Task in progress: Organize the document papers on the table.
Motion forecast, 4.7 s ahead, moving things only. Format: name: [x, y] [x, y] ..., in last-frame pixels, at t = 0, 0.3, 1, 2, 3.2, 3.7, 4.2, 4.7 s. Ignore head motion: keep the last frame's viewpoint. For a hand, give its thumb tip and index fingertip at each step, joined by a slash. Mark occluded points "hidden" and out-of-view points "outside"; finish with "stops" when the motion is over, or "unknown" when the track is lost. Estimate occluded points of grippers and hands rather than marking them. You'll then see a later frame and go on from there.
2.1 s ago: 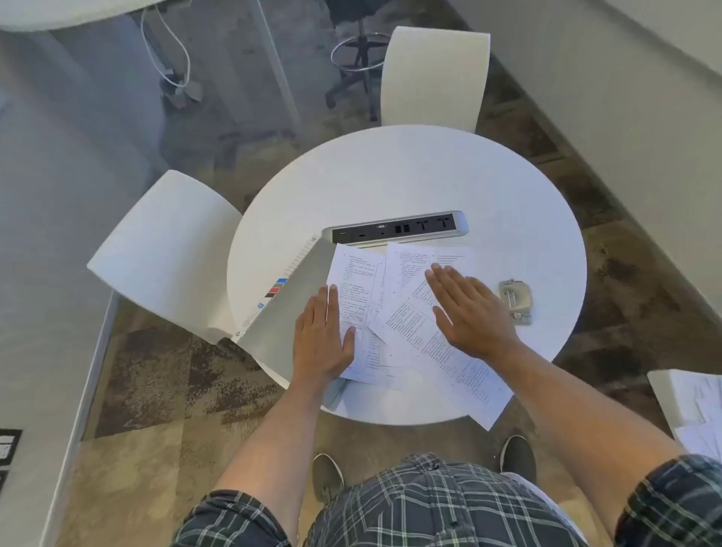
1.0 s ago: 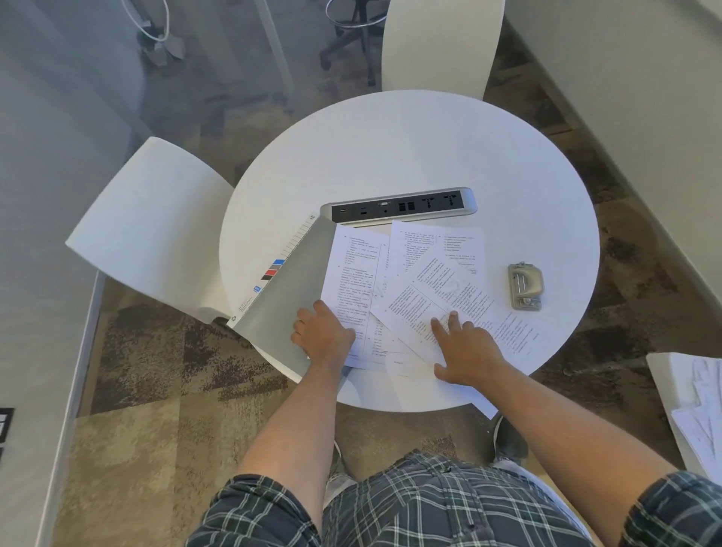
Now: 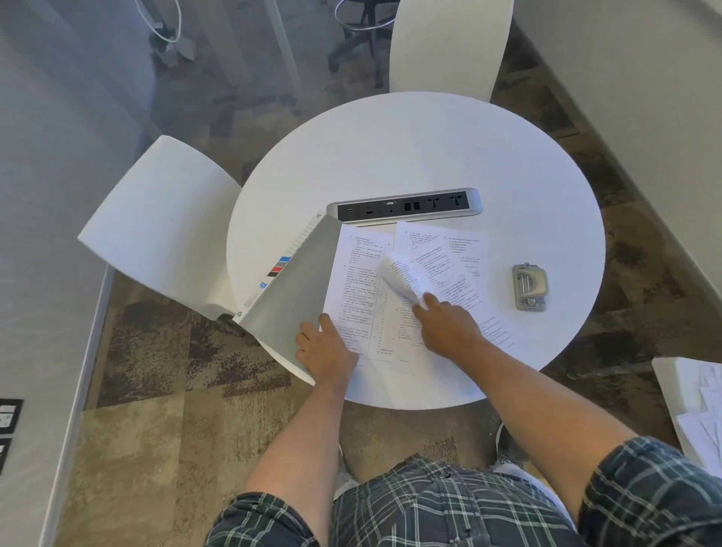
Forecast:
stack of printed papers: [417, 293] [417, 291] [418, 291] [431, 302] [423, 303] [404, 307] [402, 297] [403, 298]
left hand: [356, 354]/[324, 322] [350, 346]/[319, 327] [353, 321]/[334, 332] [379, 352]/[365, 302] [372, 322]/[368, 311] [366, 326]/[371, 313] [365, 312]/[375, 307] [375, 331]/[377, 304]
right hand: [426, 321]/[418, 303] [388, 351]/[402, 314] [385, 347]/[401, 316] [404, 359]/[409, 320] [399, 348]/[398, 328] [386, 375]/[382, 337] [413, 317]/[403, 299] [389, 306]/[395, 288]

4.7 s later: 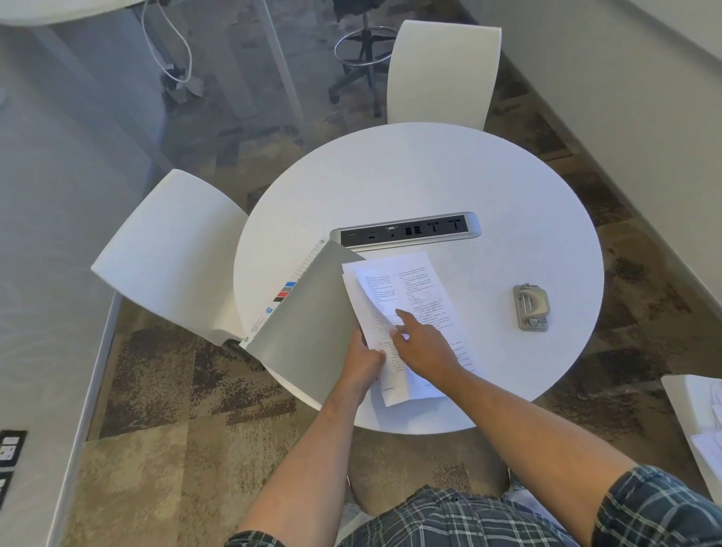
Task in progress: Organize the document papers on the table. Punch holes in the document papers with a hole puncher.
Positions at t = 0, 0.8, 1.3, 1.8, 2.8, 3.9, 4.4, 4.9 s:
stack of printed papers: [406, 321] [420, 304] [421, 261] [434, 298] [436, 310] [430, 344] stops
metal hole puncher: [531, 307] [531, 307] [531, 307] [531, 307] [531, 307] [531, 307] [531, 306] [507, 313]
left hand: [380, 355]/[381, 327] [385, 335]/[384, 317] [402, 312]/[398, 290] [408, 328]/[401, 320] [408, 337]/[406, 322] [384, 353]/[383, 365] [388, 360]/[390, 365] [387, 356]/[390, 359]
right hand: [393, 329]/[398, 311] [449, 307]/[449, 299] [446, 294]/[452, 279] [452, 321]/[455, 301] [454, 333]/[457, 317] [483, 345]/[483, 337] [538, 308]/[550, 304] [522, 313]/[522, 318]

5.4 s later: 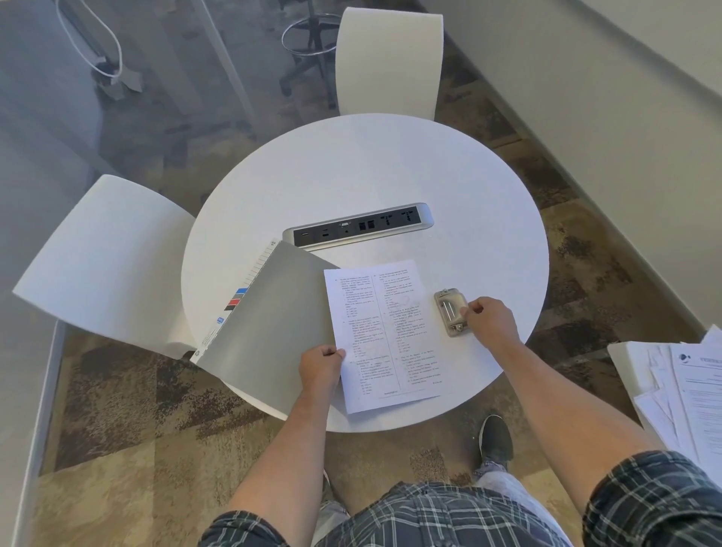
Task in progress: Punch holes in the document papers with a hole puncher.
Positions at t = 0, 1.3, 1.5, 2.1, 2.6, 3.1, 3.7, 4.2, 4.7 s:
stack of printed papers: [385, 334] [385, 331] [388, 334] [396, 330] [402, 331] [404, 327] [399, 329] [398, 336] [397, 338]
metal hole puncher: [452, 311] [450, 315] [450, 316] [452, 317] [451, 317] [451, 316] [450, 324] stops
left hand: [343, 354]/[345, 356] [341, 354]/[345, 356] [346, 354]/[349, 359] [353, 351]/[357, 354] [358, 353]/[360, 356] [354, 336]/[358, 337] [357, 339]/[356, 329] [357, 346]/[357, 342] [355, 349]/[356, 349]
right hand: [467, 310]/[468, 317] [461, 316]/[460, 306] [461, 316]/[460, 305] [460, 317]/[459, 305] [447, 358]/[464, 327] [453, 319]/[450, 299] [451, 329]/[453, 311] [455, 326]/[462, 323] [453, 324]/[466, 327]

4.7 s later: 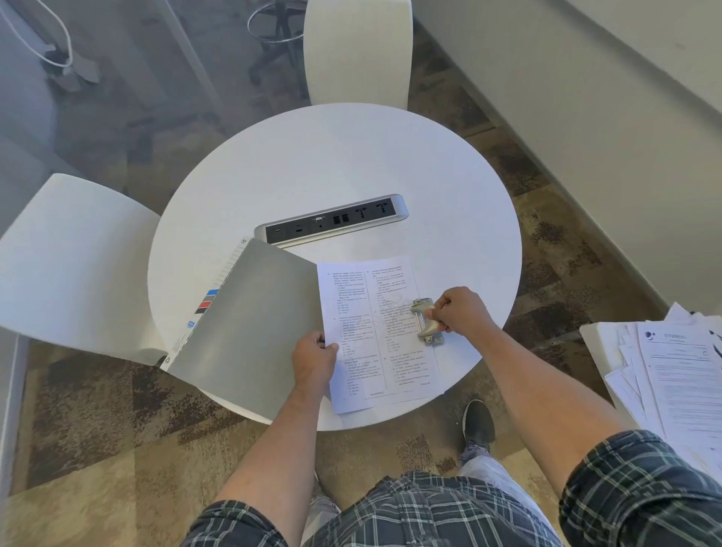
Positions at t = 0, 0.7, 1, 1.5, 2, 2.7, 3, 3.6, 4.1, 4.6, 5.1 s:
right hand: [430, 316]/[443, 318] [431, 315]/[442, 314] [427, 314]/[441, 314] [428, 316]/[443, 320] [427, 313]/[450, 329] [426, 314]/[443, 325] [430, 316]/[446, 327] [427, 316]/[448, 326] [427, 315]/[445, 325] [424, 316]/[446, 326] [426, 314]/[458, 322]

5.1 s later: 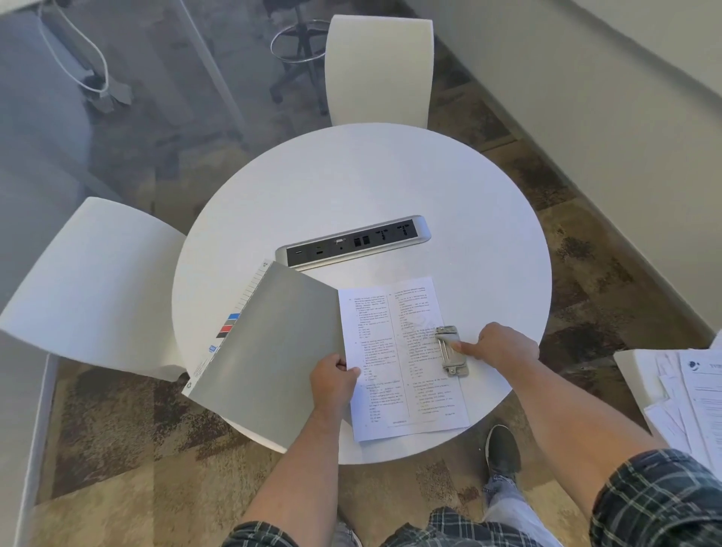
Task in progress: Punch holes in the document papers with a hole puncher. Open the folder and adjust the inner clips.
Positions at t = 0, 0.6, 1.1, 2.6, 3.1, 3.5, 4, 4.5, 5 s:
stack of printed papers: [400, 356] [399, 357] [397, 357] [422, 348] stops
metal hole puncher: [452, 351] [457, 351] [469, 341] [481, 321] stops
grey ring binder folder: [271, 350] [271, 350] [271, 350] [280, 356] [280, 355] [280, 356] [276, 353] [265, 361] [236, 363]
left hand: [355, 372]/[350, 375] [356, 372]/[352, 375] [356, 371]/[354, 373] [330, 368]/[278, 332] [293, 359]/[228, 341] [285, 366]/[221, 349] [241, 385]/[227, 355] [223, 436]/[211, 405] [140, 415]/[161, 423]
right hand: [451, 343]/[484, 352] [457, 341]/[477, 356] [473, 329]/[492, 342] [363, 360]/[355, 352] [353, 370]/[347, 368] [340, 358]/[342, 364] [318, 325]/[324, 332] [285, 305]/[289, 315] [269, 389]/[272, 347]

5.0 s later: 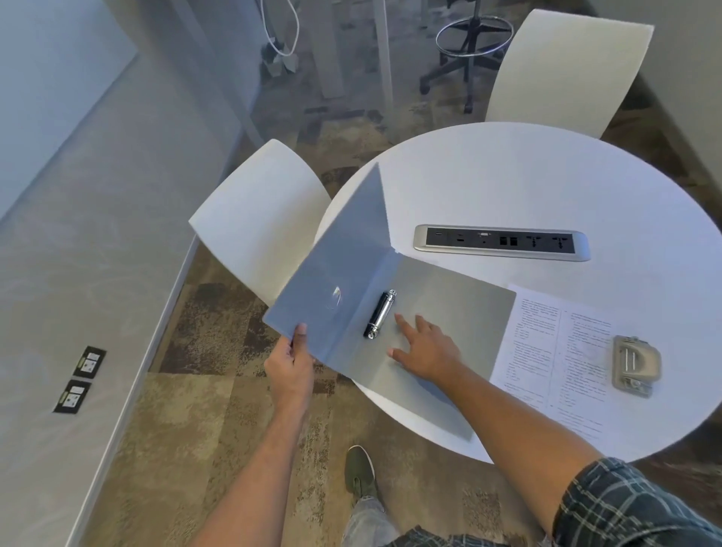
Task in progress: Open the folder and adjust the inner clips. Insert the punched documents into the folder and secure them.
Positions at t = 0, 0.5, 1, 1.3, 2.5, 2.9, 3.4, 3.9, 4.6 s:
left hand: [302, 325]/[313, 338] [276, 322]/[219, 312] [330, 332]/[327, 300] [349, 344]/[365, 324] [373, 343]/[376, 329] [374, 345]/[376, 330] [375, 344]/[374, 330] [408, 357]/[382, 317] [491, 396]/[481, 345]
right hand: [391, 349]/[400, 312] [392, 358]/[390, 313] [395, 361]/[385, 317] [400, 356]/[385, 322] [394, 349]/[379, 327] [399, 347]/[380, 327] [401, 350]/[380, 328] [442, 344]/[432, 320] [587, 395]/[638, 409]

